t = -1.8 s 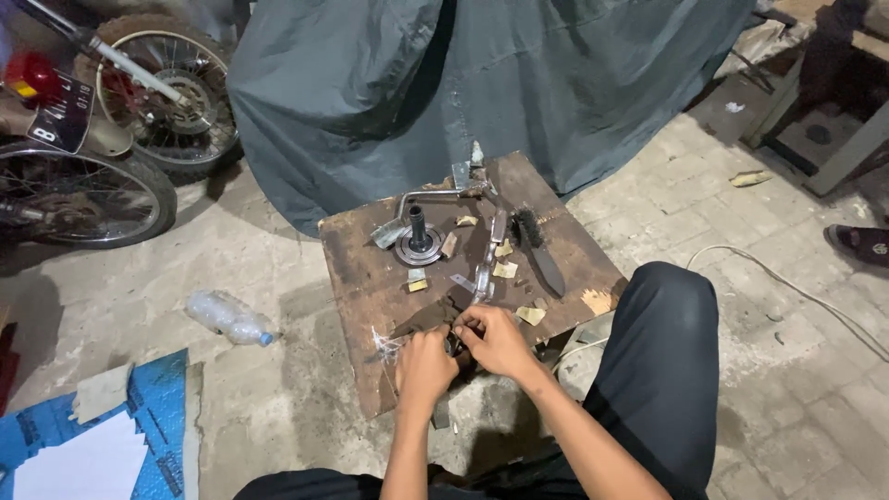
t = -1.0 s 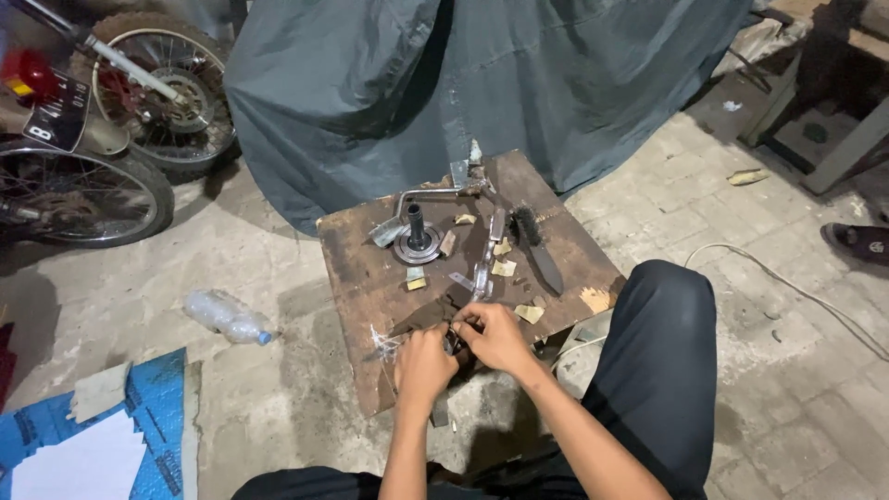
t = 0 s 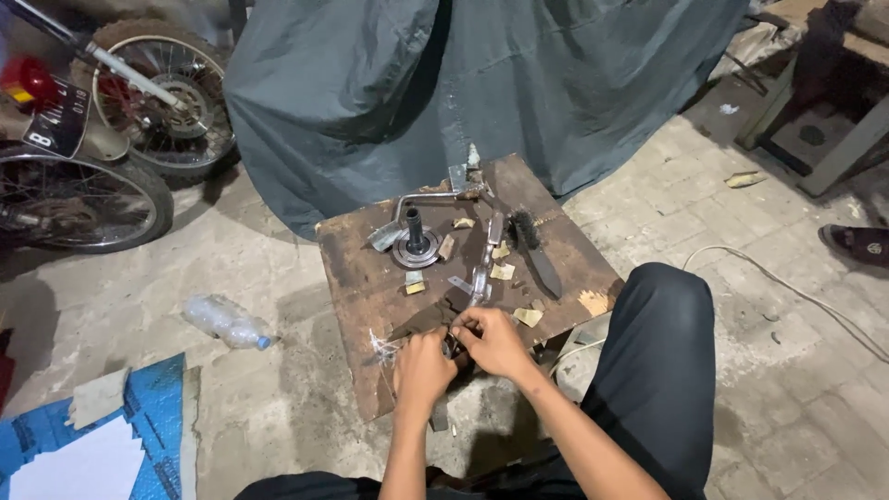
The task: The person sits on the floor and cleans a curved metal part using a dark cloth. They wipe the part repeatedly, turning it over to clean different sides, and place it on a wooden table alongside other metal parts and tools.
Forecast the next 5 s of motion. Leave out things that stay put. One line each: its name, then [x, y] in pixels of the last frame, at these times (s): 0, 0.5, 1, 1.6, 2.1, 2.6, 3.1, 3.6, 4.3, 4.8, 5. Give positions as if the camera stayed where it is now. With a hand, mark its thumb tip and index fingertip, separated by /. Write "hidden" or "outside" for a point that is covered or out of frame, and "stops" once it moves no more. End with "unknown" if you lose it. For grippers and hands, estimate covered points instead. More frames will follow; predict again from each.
left hand: [441, 351]/[446, 340] [439, 355]/[446, 336] [440, 353]/[445, 337] [435, 355]/[442, 334] [436, 351]/[445, 334] [454, 348]/[443, 337] [440, 355]/[438, 337] [436, 356]/[442, 338] [430, 354]/[435, 342] [441, 356]/[433, 348] [439, 358]/[431, 353]

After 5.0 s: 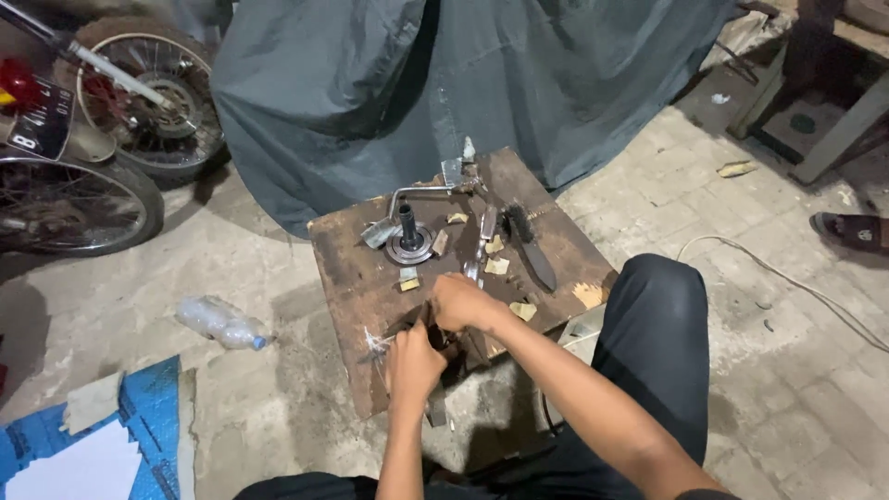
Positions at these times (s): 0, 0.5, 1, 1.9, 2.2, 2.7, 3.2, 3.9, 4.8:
left hand: [433, 349]/[425, 344] [455, 346]/[425, 336] [447, 342]/[422, 313] [444, 345]/[434, 328] [445, 349]/[433, 327] [448, 347]/[436, 328] stops
right hand: [448, 317]/[445, 320] [447, 317]/[445, 319] [449, 319]/[443, 310] [455, 314]/[454, 316] [455, 316]/[458, 317] [456, 318]/[458, 317] [456, 324]/[456, 322] [458, 322]/[455, 318] [466, 332]/[463, 329]

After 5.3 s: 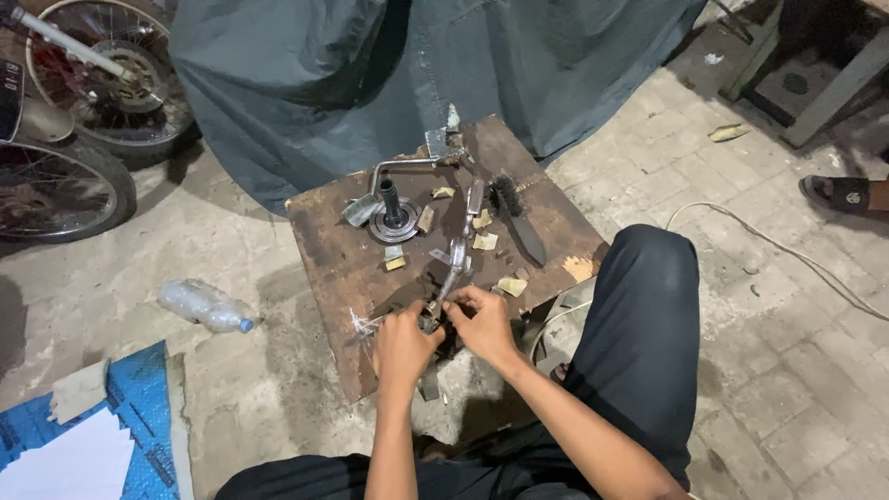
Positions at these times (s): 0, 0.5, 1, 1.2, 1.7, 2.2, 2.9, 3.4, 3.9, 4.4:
thin flat metal blade: [440, 256] [440, 256] [440, 256] [440, 256] [440, 256] [440, 256] [440, 256] [466, 272] [459, 319] [464, 324]
small folded sandpaper scrap: [446, 304] [486, 295] stops
right hand: [450, 305]/[448, 301] [443, 317]/[438, 317] [444, 321]/[438, 320] [441, 323]/[437, 324] [444, 319]/[439, 324] [443, 319]/[438, 322] [469, 277]/[476, 271] [476, 278]/[476, 264] [476, 332]/[470, 328] [483, 336]/[475, 341]

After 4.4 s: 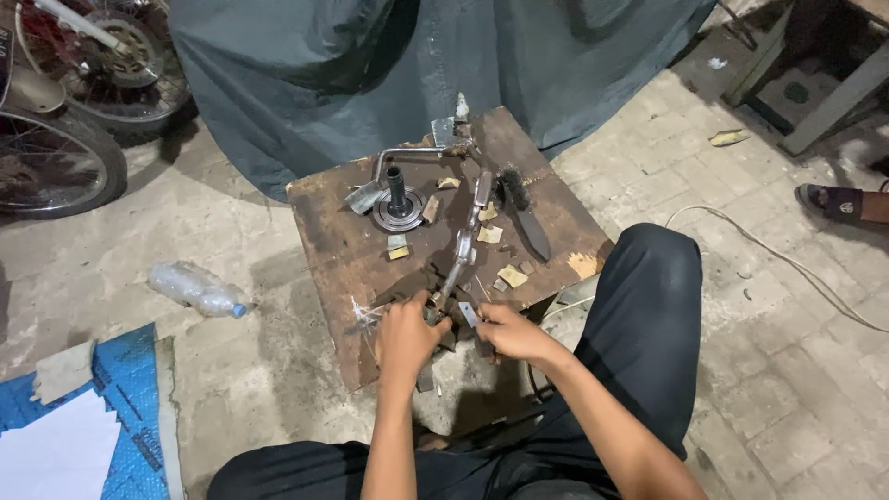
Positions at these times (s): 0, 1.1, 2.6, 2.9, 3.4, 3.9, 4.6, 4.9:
thin flat metal blade: [469, 315] [444, 300] [451, 275] [451, 275] [457, 265] [457, 266] [464, 273] [459, 284]
right hand: [484, 330]/[476, 334] [455, 307]/[452, 313] [458, 287]/[463, 293] [456, 285]/[459, 292] [462, 276]/[466, 285] [458, 278]/[464, 283] [466, 283]/[474, 299] [454, 294]/[464, 304]

